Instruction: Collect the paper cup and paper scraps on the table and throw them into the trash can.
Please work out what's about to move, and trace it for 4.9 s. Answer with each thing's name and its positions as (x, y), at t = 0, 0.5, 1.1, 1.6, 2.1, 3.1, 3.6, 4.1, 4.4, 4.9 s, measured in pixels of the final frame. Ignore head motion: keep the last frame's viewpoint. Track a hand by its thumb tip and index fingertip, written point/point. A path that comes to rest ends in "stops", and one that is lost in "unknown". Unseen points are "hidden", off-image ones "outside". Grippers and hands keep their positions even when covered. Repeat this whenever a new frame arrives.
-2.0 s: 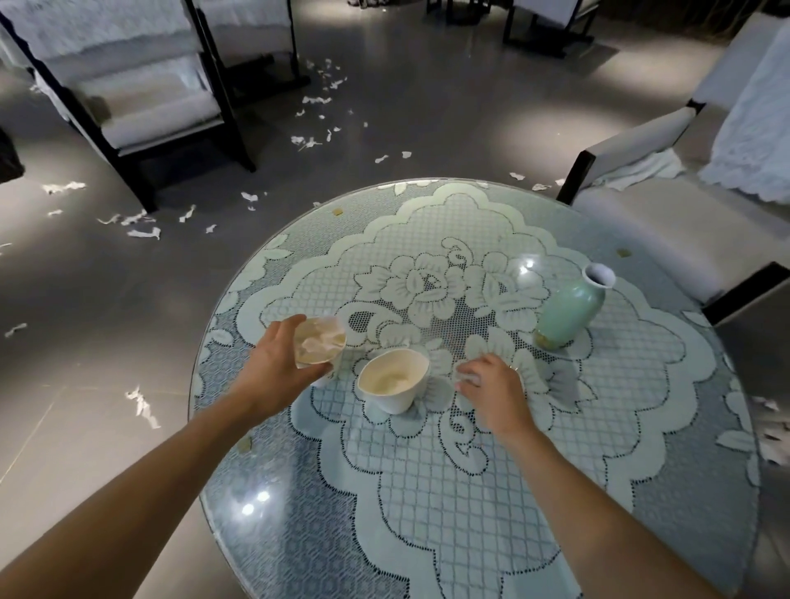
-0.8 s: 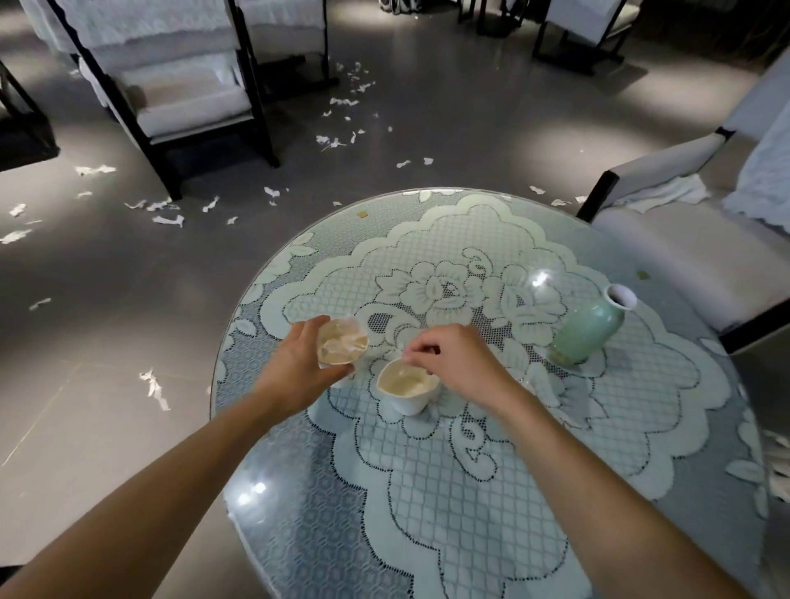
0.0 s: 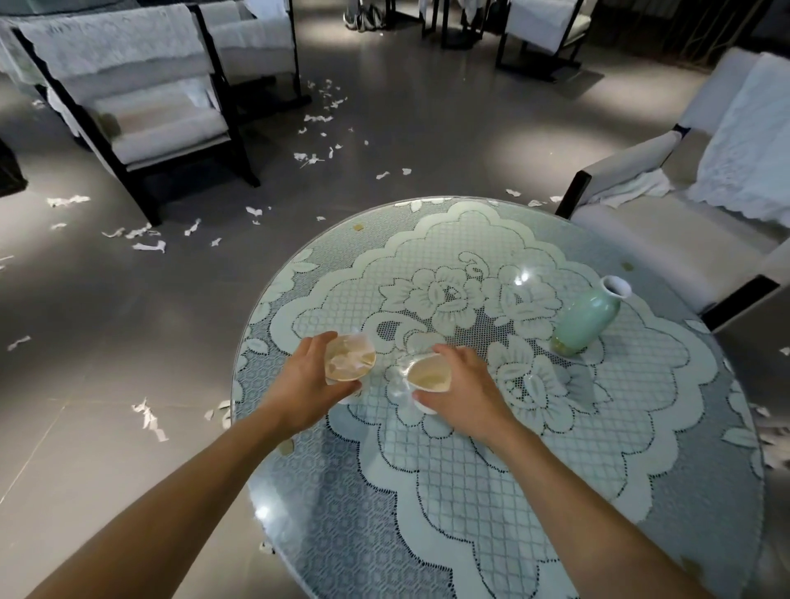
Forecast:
paper cup stuffed with tissue: (349, 361) (559, 408) hidden hidden hidden hidden hidden hidden hidden hidden
white paper cup: (427, 379) (633, 455) hidden hidden hidden hidden hidden hidden hidden hidden
left hand: (361, 380)/(337, 328) (560, 442)/(567, 367) unknown
right hand: (411, 391)/(431, 340) (607, 454)/(667, 410) unknown

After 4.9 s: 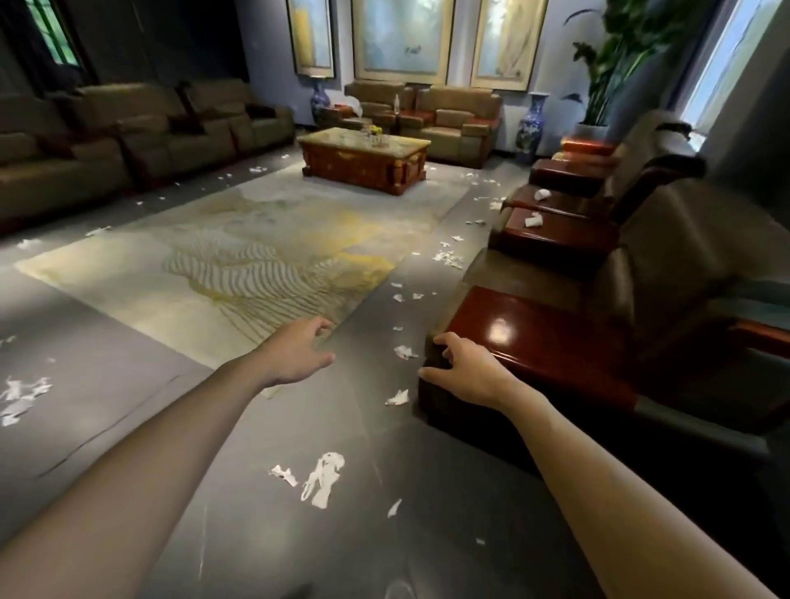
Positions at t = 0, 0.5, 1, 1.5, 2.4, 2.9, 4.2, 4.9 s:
crushed white paper cup: (533, 221) (533, 221) (533, 221) (533, 221) (533, 221) (531, 223) (542, 190) (531, 174)
crumpled paper scrap: hidden (535, 214) (535, 214) (535, 214) (535, 214) (535, 215) (542, 186) (531, 172)
left hand: (333, 357)/(329, 324) (372, 220)/(367, 208) (401, 170)/(403, 163) (459, 161)/(463, 158) (529, 190)/(538, 190) (532, 212)/(545, 211) (540, 185)/(541, 186) (529, 171)/(529, 171)
right hand: (420, 373)/(435, 341) (430, 221)/(443, 215) (436, 179)/(448, 177) (481, 168)/(493, 169) (529, 214)/(543, 207) (536, 223)/(540, 216) (536, 187)/(555, 188) (534, 193)/(553, 190)

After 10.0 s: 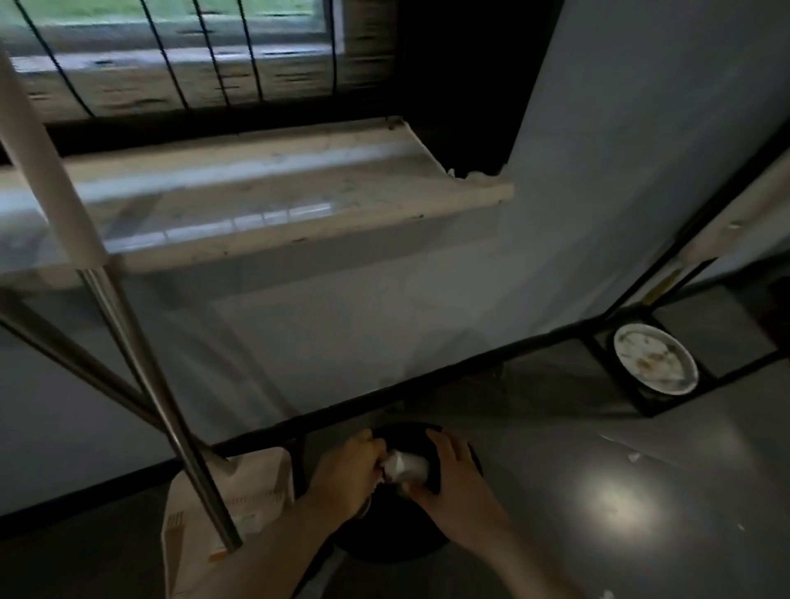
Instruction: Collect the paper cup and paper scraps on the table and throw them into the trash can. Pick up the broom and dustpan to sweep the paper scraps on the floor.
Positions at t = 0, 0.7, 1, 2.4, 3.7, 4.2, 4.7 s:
broom with metal pole: (151, 377) (151, 377) (151, 377) (151, 377) (193, 362) (240, 520) outside
long-handled beige dustpan: (226, 513) (226, 513) (226, 513) (146, 569) (181, 496) (183, 537) (186, 587)
left hand: (382, 459)/(387, 456) (389, 445)/(404, 456) (388, 448)/(404, 466) unknown
right hand: (400, 474)/(423, 422) (419, 499)/(441, 445) (418, 490)/(435, 451) unknown

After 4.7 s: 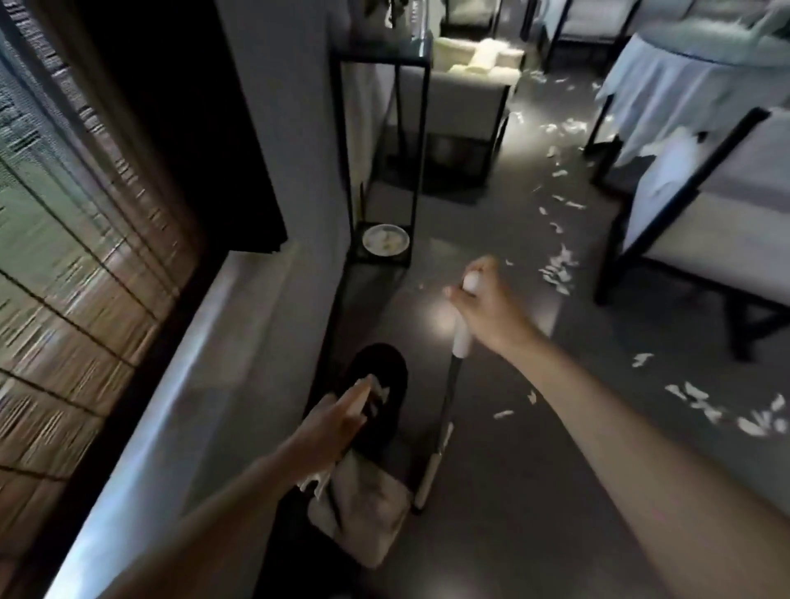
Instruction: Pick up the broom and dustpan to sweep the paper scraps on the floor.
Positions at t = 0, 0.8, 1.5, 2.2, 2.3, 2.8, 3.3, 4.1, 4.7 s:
broom with metal pole: (449, 389) (564, 398) (560, 409) (583, 465) (587, 464) (571, 453) (527, 466) (515, 446) (578, 468)
long-handled beige dustpan: (360, 506) (426, 500) (509, 476) (501, 484) (502, 485) (532, 480) (538, 475) (517, 464) (548, 488)
left hand: (363, 411)/(366, 374) (472, 434)/(458, 382) (514, 455)/(507, 399) (511, 448)/(507, 398) (516, 450)/(512, 400) (549, 454)/(540, 401) (541, 439)/(536, 400) (522, 422)/(514, 381) (561, 425)/(565, 395)
right hand: (445, 283)/(465, 279) (624, 268)/(667, 292) (630, 344)/(641, 302) (709, 476)/(719, 479) (725, 481)/(711, 479) (697, 530)/(666, 492) (588, 514)/(588, 512) (566, 504)/(556, 477) outside

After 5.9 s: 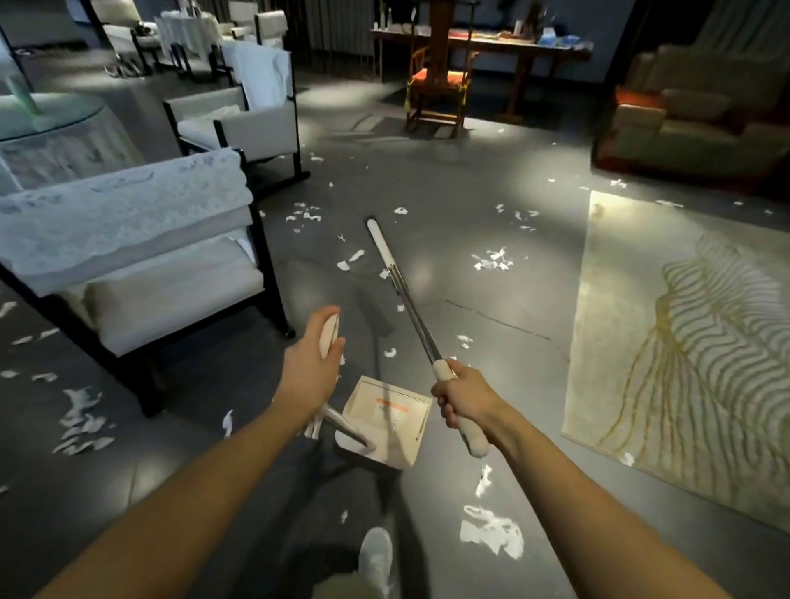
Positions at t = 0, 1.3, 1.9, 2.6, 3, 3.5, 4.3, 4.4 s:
broom with metal pole: (418, 324) (470, 103) (461, 72) (409, 52) (384, 47) (334, 41) (266, 30) (256, 30)
long-handled beige dustpan: (384, 422) (454, 124) (447, 87) (404, 64) (377, 59) (337, 51) (270, 37) (262, 37)
left hand: (338, 338)/(339, 311) (439, 95)/(440, 86) (429, 64)/(428, 59) (387, 47)/(387, 41) (360, 43)/(357, 39) (319, 38)/(317, 35) (252, 25)/(249, 22) (243, 25)/(239, 22)
right hand: (438, 391)/(430, 369) (478, 119)/(475, 116) (470, 84)/(468, 84) (417, 59)/(415, 60) (390, 53)/(390, 51) (342, 47)/(341, 45) (273, 34)/(272, 34) (264, 34)/(263, 33)

